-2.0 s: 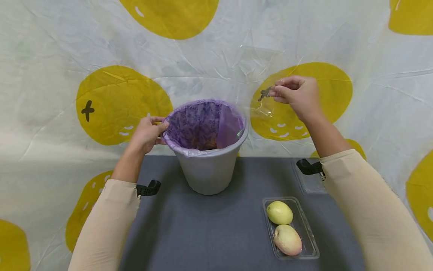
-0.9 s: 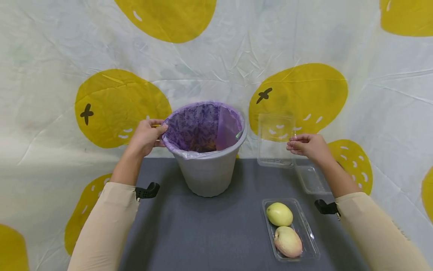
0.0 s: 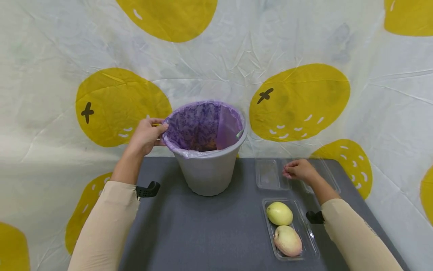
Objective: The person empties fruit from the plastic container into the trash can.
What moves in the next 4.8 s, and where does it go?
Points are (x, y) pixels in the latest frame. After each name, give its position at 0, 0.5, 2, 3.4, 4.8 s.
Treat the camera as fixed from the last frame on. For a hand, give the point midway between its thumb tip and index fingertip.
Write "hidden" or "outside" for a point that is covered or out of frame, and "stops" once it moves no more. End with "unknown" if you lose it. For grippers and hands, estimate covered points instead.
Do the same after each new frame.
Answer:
clear plastic fruit tray: (291, 229) (291, 229) (291, 229) (291, 228) (289, 215)
yellow-green fruit: (279, 214) (279, 214) (279, 214) (279, 214) (278, 201)
pale pink peach: (288, 241) (288, 241) (288, 241) (288, 241) (287, 227)
right hand: (290, 169) (288, 170) (306, 196) (305, 223) (306, 209)

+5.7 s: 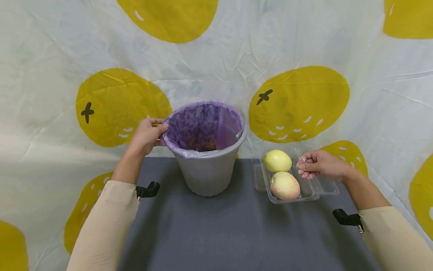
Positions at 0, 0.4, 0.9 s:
clear plastic fruit tray: (289, 174) (286, 153) (278, 124)
yellow-green fruit: (277, 161) (274, 140) (267, 111)
pale pink peach: (285, 186) (282, 165) (274, 136)
right hand: (305, 171) (302, 149) (295, 120)

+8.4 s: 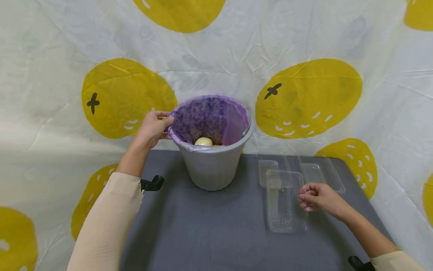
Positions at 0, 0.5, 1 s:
clear plastic fruit tray: (286, 200) (287, 217) (287, 222)
right hand: (305, 198) (305, 213) (304, 219)

